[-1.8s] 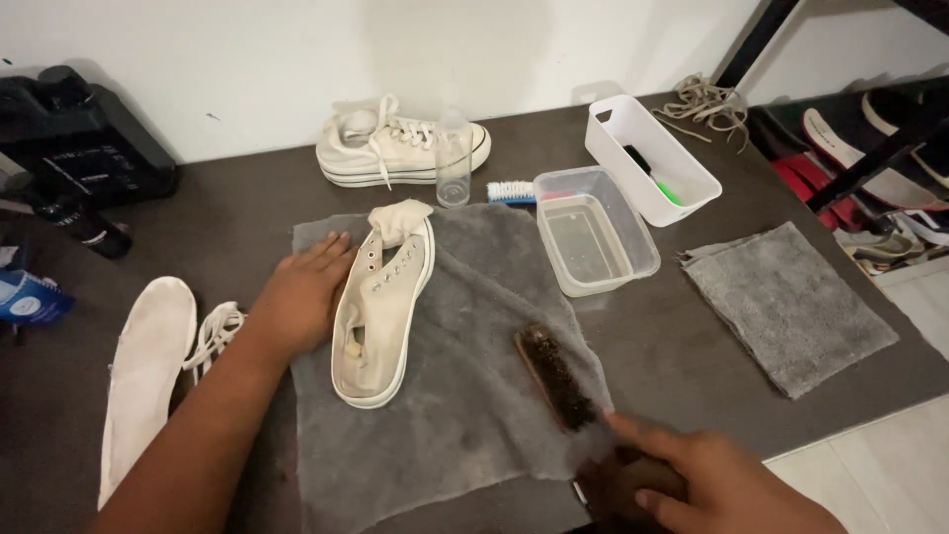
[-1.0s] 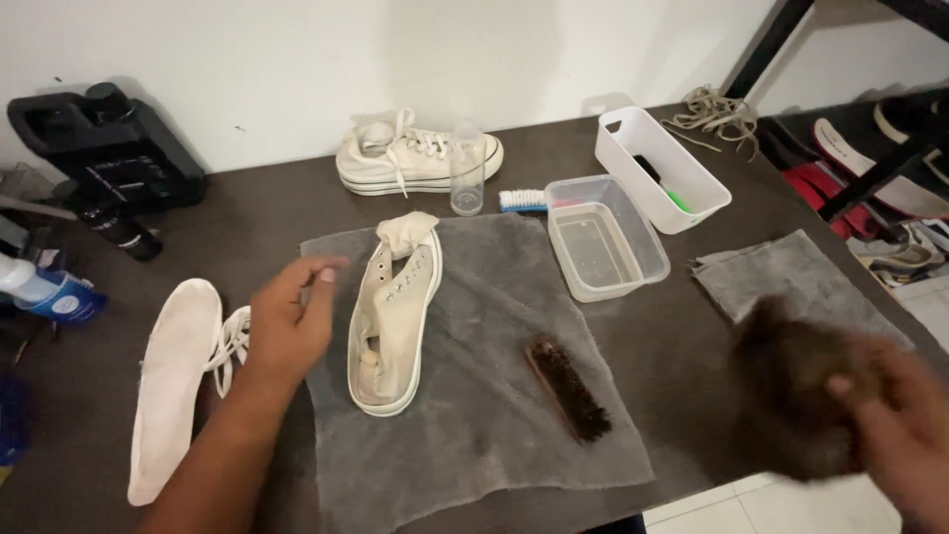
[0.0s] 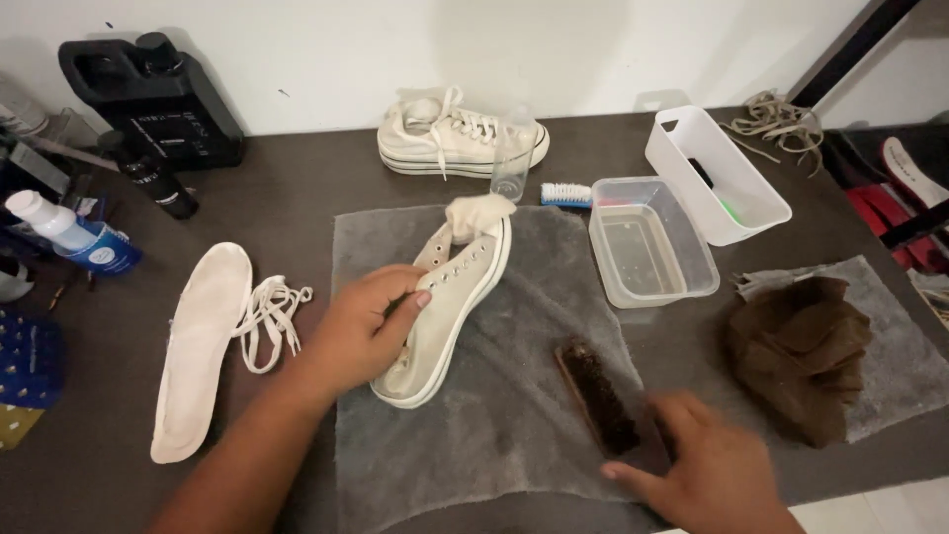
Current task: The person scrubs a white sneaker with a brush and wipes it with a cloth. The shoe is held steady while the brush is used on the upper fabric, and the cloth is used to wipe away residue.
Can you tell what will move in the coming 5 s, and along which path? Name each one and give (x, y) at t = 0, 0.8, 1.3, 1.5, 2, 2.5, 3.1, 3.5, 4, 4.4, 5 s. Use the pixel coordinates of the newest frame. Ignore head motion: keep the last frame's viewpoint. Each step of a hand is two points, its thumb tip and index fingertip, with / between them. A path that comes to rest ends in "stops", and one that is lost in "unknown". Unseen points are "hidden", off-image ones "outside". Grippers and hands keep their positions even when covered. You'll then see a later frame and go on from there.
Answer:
unlaced white sneaker: (442, 304) (457, 316) (457, 316) (451, 313) (453, 304) stops
brown wooden shoe brush: (598, 396) (591, 394) (546, 309) (477, 306) (461, 315) (453, 329) (461, 314) (443, 355) (451, 333) (455, 332) (458, 316)
left hand: (421, 295)/(429, 303) (439, 305)/(442, 316) (441, 305)/(412, 327) (431, 297)/(441, 312) (432, 295)/(418, 323) (433, 293)/(422, 319) (435, 296)/(418, 322) (431, 295)/(426, 318) stops
right hand: (606, 472)/(647, 405) (630, 439)/(620, 388) (566, 341)/(557, 279) (513, 300)/(480, 278) (449, 362)/(453, 290) (437, 380)/(437, 303) (439, 359)/(446, 299) (429, 427)/(414, 355) (427, 391)/(427, 328) (438, 401)/(434, 327) (441, 379)/(439, 316)

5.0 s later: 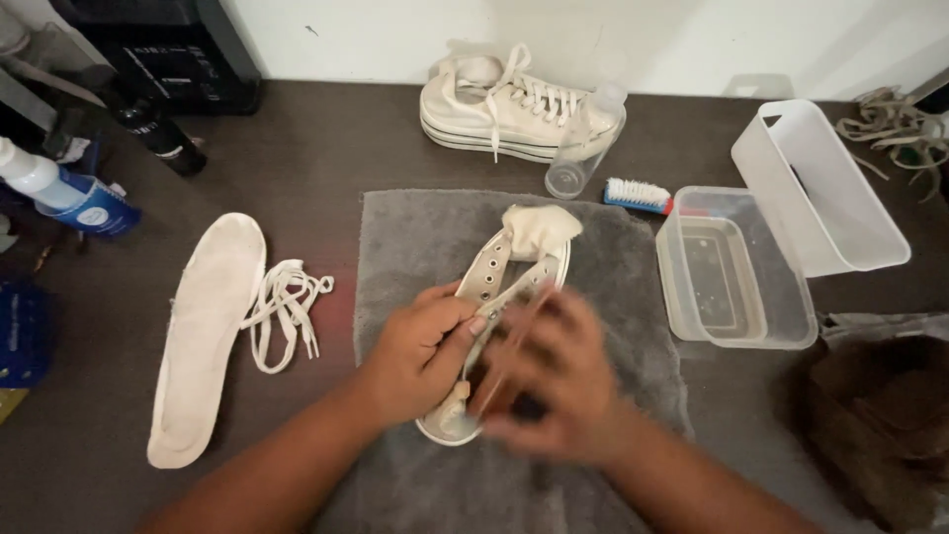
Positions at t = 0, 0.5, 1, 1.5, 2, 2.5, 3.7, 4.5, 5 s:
brown wooden shoe brush: (509, 356) (500, 378) (539, 319) (530, 332) (502, 380) (530, 333) (493, 415) (505, 368) (515, 344)
right hand: (480, 426)/(486, 354) (471, 452)/(475, 375) (508, 365)/(535, 289) (498, 380)/(511, 319) (479, 447)/(467, 383) (503, 381)/(502, 326) (478, 514)/(464, 430) (487, 430)/(510, 384) (491, 413)/(505, 335)

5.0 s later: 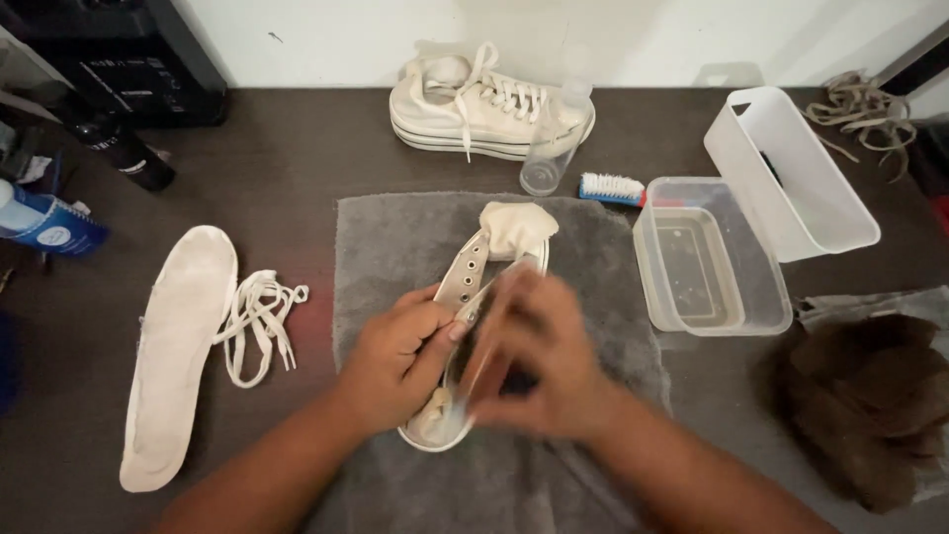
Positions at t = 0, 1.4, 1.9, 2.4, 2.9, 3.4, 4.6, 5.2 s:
brown wooden shoe brush: (488, 344) (458, 426) (500, 331) (477, 395) (484, 376) (505, 313) (500, 313) (496, 319)
right hand: (466, 415)/(478, 335) (444, 529)/(428, 439) (467, 398)/(496, 308) (465, 476)/(459, 384) (459, 460)/(460, 420) (477, 370)/(507, 284) (473, 379)/(493, 287) (467, 387)/(493, 289)

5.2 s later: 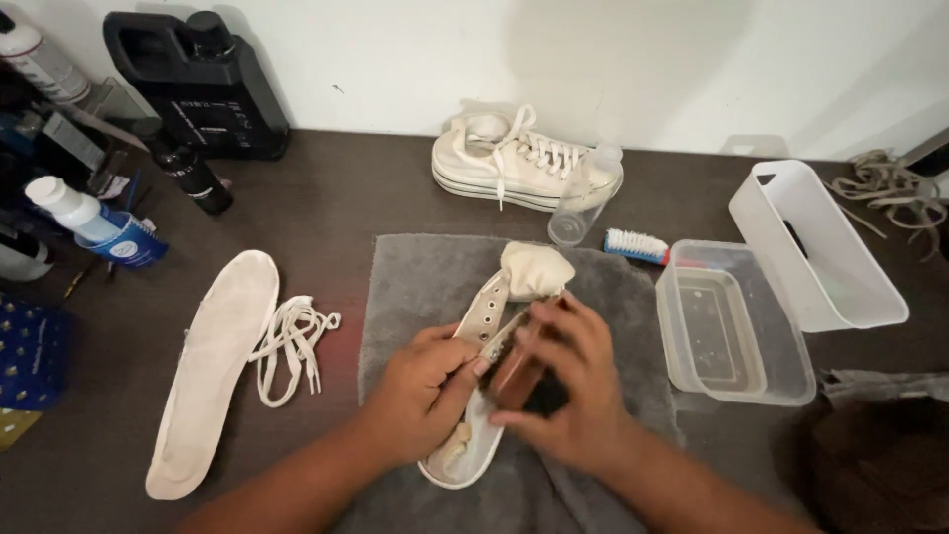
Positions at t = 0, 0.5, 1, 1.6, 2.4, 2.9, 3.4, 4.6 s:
brown wooden shoe brush: (522, 362) (498, 429) (493, 441) (493, 438) (526, 361) (495, 429) (499, 409) (499, 399)
right hand: (488, 427)/(521, 332) (484, 516)/(479, 501) (478, 501)/(469, 439) (487, 515)/(467, 438) (495, 424)/(525, 334) (486, 520)/(481, 437) (476, 497)/(480, 407) (473, 466)/(482, 389)

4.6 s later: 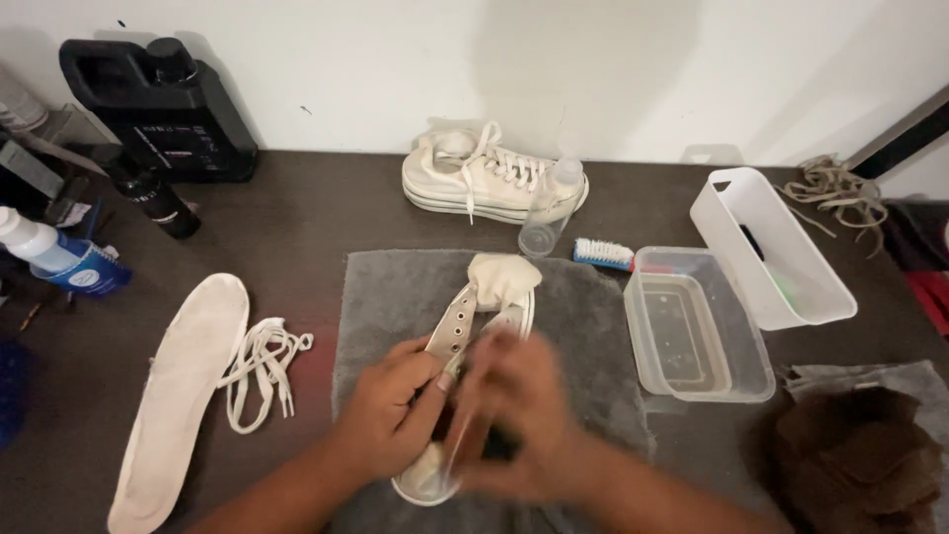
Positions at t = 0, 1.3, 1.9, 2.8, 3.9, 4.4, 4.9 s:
brown wooden shoe brush: (473, 412) (468, 440) (477, 427) (469, 439) (474, 418) (483, 383) (529, 374)
right hand: (449, 481)/(455, 403) outside/(445, 443) (459, 518)/(455, 418) outside/(449, 437) (453, 509)/(452, 410) (459, 450)/(483, 351) (577, 437)/(531, 335)

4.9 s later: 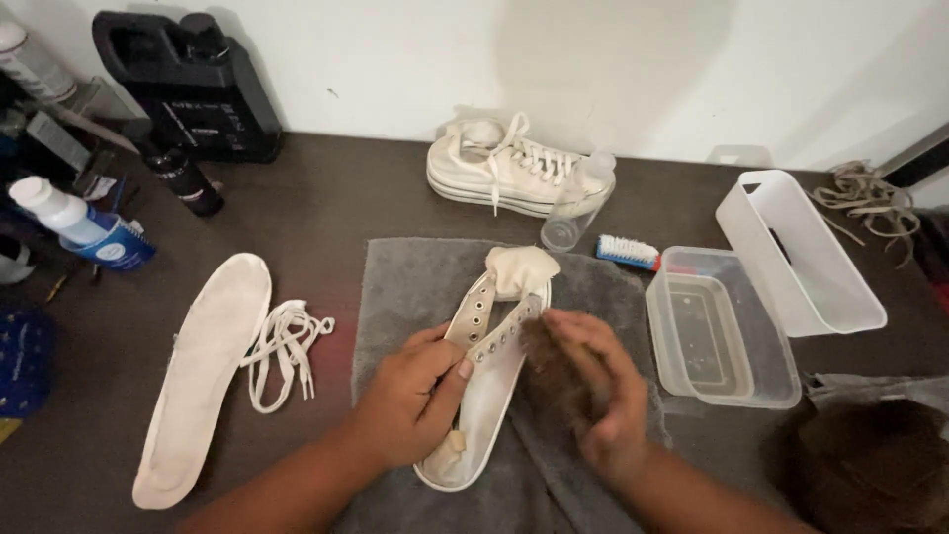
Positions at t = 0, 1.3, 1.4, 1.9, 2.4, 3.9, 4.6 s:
brown wooden shoe brush: (558, 371) (503, 407) (520, 351) (494, 416) (504, 396) (525, 378) (497, 446)
right hand: (608, 437)/(558, 332) (494, 496)/(503, 383) (499, 415)/(531, 323) (477, 510)/(479, 414) (481, 470)/(492, 391) (495, 429)/(517, 373) outside/(476, 458)

